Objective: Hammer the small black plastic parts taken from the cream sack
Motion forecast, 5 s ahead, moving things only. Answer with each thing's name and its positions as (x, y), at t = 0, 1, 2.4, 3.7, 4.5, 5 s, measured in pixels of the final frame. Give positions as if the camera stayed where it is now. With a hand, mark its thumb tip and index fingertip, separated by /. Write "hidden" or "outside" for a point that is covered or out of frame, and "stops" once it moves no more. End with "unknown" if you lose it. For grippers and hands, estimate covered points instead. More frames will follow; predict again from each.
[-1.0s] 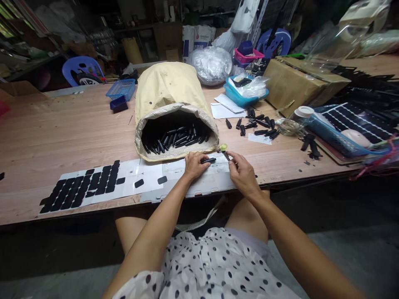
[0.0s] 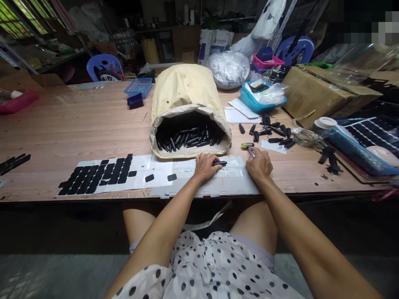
small hammer with yellow tip and black handle: (252, 154) (248, 152) (248, 152) (227, 166) (251, 151) (251, 151)
small black plastic part: hidden hidden (219, 161) (216, 162) (235, 188) hidden
right hand: (252, 156)/(249, 149) (247, 155)/(246, 149) (245, 155)/(246, 149) (229, 169)/(224, 162) (250, 155)/(249, 149) (250, 155)/(250, 149)

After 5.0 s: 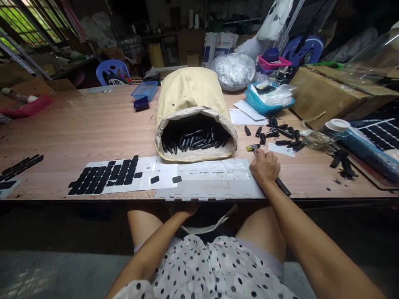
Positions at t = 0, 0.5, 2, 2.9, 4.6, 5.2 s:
small hammer with yellow tip and black handle: (257, 154) (257, 154) (256, 155) (236, 168) (257, 154) (256, 154)
left hand: (203, 198)/(206, 197) (203, 216)/(206, 215) (221, 168)/(223, 164) (222, 168)/(224, 165) unknown
right hand: (256, 157)/(256, 151) (256, 157)/(256, 151) (254, 157)/(254, 151) (241, 171)/(232, 163) (256, 157)/(256, 151) (255, 157)/(255, 152)

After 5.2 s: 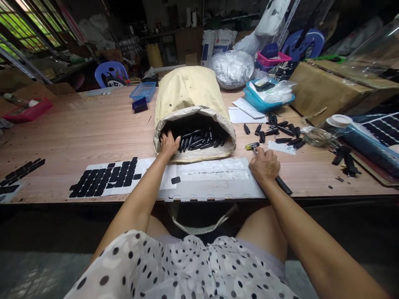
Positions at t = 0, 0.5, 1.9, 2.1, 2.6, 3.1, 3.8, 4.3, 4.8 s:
small hammer with yellow tip and black handle: (256, 153) (256, 153) (255, 153) (256, 153) (257, 153) (257, 153) (256, 154) (252, 159) (239, 168)
small black plastic part: hidden hidden (202, 151) (204, 158) (216, 159) (226, 166) stops
left hand: (179, 137)/(171, 131) (185, 142)/(178, 137) (205, 150)/(204, 146) (207, 157)/(204, 157) (212, 164)/(214, 159) (222, 170)/(224, 162) (222, 168)/(222, 165) stops
right hand: (255, 156)/(255, 151) (254, 157)/(256, 151) (254, 157)/(255, 151) (255, 157)/(255, 151) (256, 156)/(257, 150) (255, 156)/(256, 150) (255, 156)/(255, 150) (252, 162)/(248, 155) (239, 173)/(233, 164)

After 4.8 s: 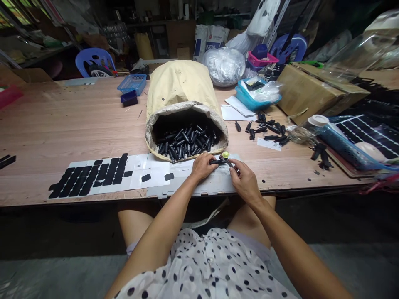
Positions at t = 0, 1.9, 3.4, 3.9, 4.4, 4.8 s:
small hammer with yellow tip and black handle: (231, 164) (248, 151) (252, 148) (229, 167) (237, 158) (248, 152)
left hand: (215, 165)/(216, 162) (193, 198)/(195, 195) (215, 165)/(215, 161) (217, 164)/(217, 161) stops
right hand: (231, 168)/(225, 160) (247, 154)/(246, 148) (250, 153)/(248, 145) (230, 170)/(225, 164) (236, 163)/(232, 155) (247, 156)/(245, 150)

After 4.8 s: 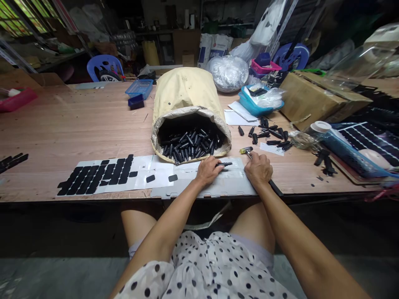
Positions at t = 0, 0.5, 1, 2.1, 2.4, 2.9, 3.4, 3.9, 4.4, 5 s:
small hammer with yellow tip and black handle: (251, 157) (250, 157) (250, 157) (249, 157) (248, 157) (243, 161) (233, 167) (253, 155) stops
small black plastic part: hidden hidden hidden (206, 160) (218, 164) (219, 165) (219, 164) (220, 164) (228, 196) hidden
left hand: (222, 167)/(223, 167) (197, 210)/(198, 206) (196, 218)/(198, 216) (202, 163)/(205, 159) (216, 167)/(219, 164) (217, 167)/(218, 164) (218, 166)/(219, 164) (219, 167)/(219, 165) (225, 199)/(226, 196) (203, 222)/(204, 219)
right hand: (250, 161)/(248, 155) (250, 161)/(249, 155) (250, 161)/(250, 155) (248, 160)/(248, 155) (248, 161)/(247, 154) (245, 164)/(240, 156) (234, 171)/(227, 164) (253, 160)/(249, 153) stops

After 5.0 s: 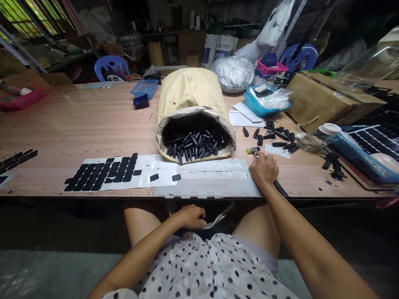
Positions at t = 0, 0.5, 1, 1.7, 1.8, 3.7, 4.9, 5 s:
small hammer with yellow tip and black handle: (257, 156) (255, 156) (255, 157) (243, 166) (242, 168) (255, 154) stops
small black plastic part: hidden hidden hidden hidden hidden hidden (210, 154) (217, 162)
left hand: (205, 222)/(206, 219) (181, 157)/(177, 160) (218, 167)/(216, 166) (222, 167)/(222, 165) (222, 167)/(223, 165) (198, 204)/(200, 201) (208, 157)/(211, 153) (217, 166)/(219, 160)
right hand: (256, 160)/(255, 154) (254, 159)/(254, 154) (254, 160)/(254, 154) (244, 170)/(238, 162) (242, 172)/(236, 164) (253, 157)/(254, 152) stops

